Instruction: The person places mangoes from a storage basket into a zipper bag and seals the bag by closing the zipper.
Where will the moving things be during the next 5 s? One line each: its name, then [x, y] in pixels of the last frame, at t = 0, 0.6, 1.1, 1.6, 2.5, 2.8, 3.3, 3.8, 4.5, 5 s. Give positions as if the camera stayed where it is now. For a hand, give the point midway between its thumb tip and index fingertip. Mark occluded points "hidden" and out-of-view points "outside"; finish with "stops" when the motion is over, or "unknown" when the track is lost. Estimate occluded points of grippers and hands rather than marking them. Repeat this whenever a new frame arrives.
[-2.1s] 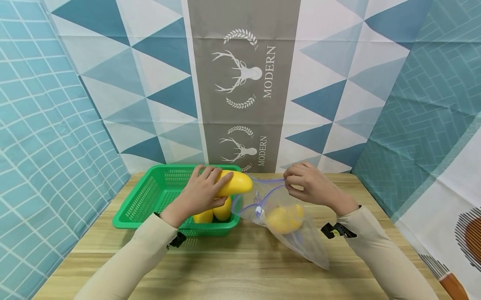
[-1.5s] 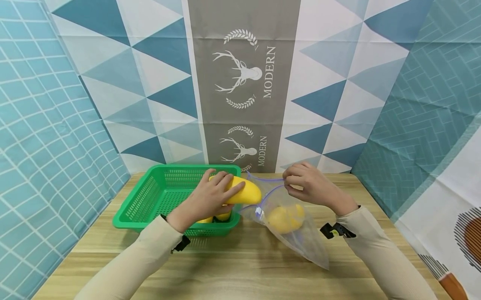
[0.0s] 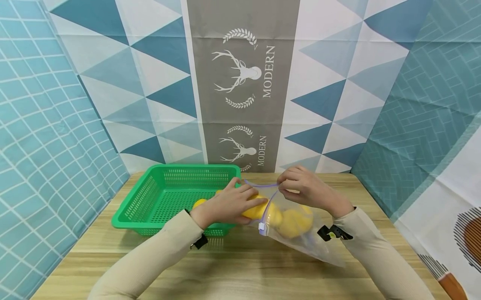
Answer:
clear zipper bag with purple seal: [292, 219] [292, 220] [292, 221] [290, 220] [288, 218] [284, 215] [278, 210] [273, 204] stops
yellow mango: [262, 211] [261, 213] [258, 214] [254, 215] [252, 209] [250, 205] [249, 196] [254, 195] [274, 217] [275, 216]
yellow mango: [295, 222] [295, 223] [294, 223] [293, 224] [291, 222] [286, 218] [278, 213] [277, 211] [288, 217] [290, 214]
left hand: [255, 213] [256, 213] [254, 213] [249, 214] [244, 207] [243, 203] [240, 193] [239, 183] stops
right hand: [278, 194] [280, 191] [283, 190] [285, 189] [286, 187] [288, 184] [292, 178] [296, 174] [296, 173] [292, 173]

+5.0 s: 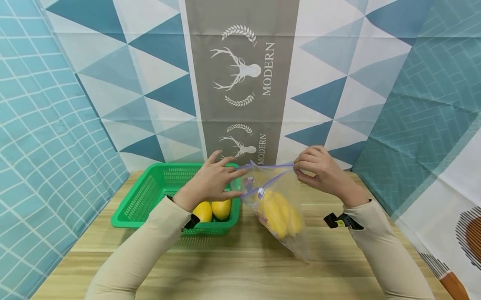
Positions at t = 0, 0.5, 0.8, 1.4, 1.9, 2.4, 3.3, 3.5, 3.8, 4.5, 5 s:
left hand: [242, 183] [240, 186] [235, 186] [218, 186] [209, 188] [200, 200] [194, 212] stops

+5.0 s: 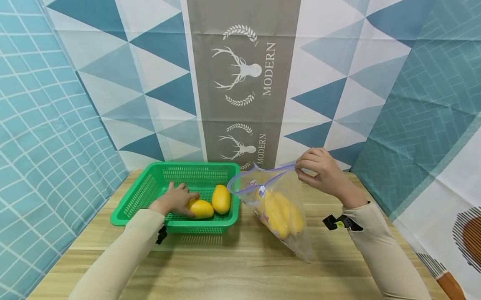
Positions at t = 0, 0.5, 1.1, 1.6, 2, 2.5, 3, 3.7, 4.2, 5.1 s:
yellow mango: [199, 208] [199, 206] [198, 199] [199, 194] [201, 188] [203, 183] [209, 179] [225, 181] [236, 184] [254, 190]
left hand: [191, 209] [191, 207] [189, 200] [192, 195] [193, 190] [195, 185] [200, 182] [217, 184] [230, 186] [251, 193]

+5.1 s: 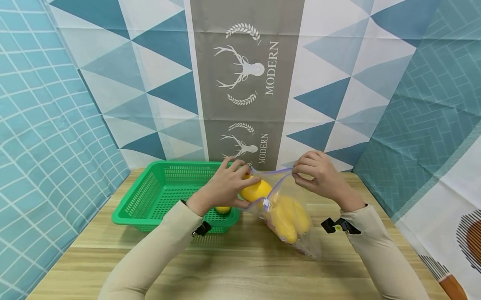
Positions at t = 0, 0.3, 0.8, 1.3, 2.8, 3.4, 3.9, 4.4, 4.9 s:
yellow mango: [256, 190] [261, 192] [264, 197] [262, 217] stops
left hand: [253, 193] [259, 194] [263, 198] [260, 199] [237, 185] [222, 171] [217, 174] [216, 186] [218, 196]

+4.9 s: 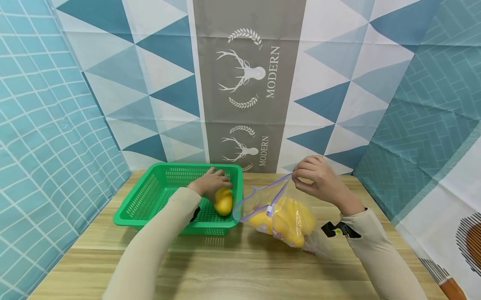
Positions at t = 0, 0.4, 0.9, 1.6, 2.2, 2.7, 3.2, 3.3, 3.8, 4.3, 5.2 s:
yellow mango: [223, 202] [224, 202] [222, 203] [217, 199] [220, 189] [221, 180] [225, 171] [226, 169] [232, 168] [237, 175] [250, 197]
left hand: [219, 198] [219, 202] [217, 204] [218, 200] [219, 189] [221, 182] [225, 171] [225, 170] [230, 168] [236, 177] [251, 203]

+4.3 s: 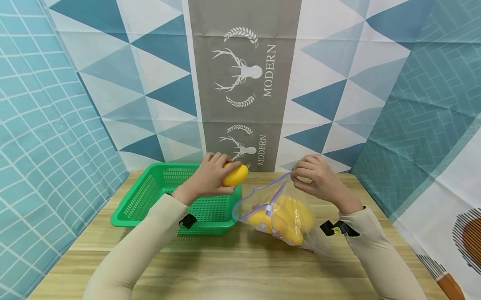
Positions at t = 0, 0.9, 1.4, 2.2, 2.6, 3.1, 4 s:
yellow mango: [260, 219] [261, 220] [261, 223] [265, 229] stops
yellow mango: [234, 174] [247, 196] [254, 201] [264, 208] [265, 206] stops
left hand: [233, 176] [248, 203] [255, 210] [266, 214] [266, 211] [263, 211] [249, 224]

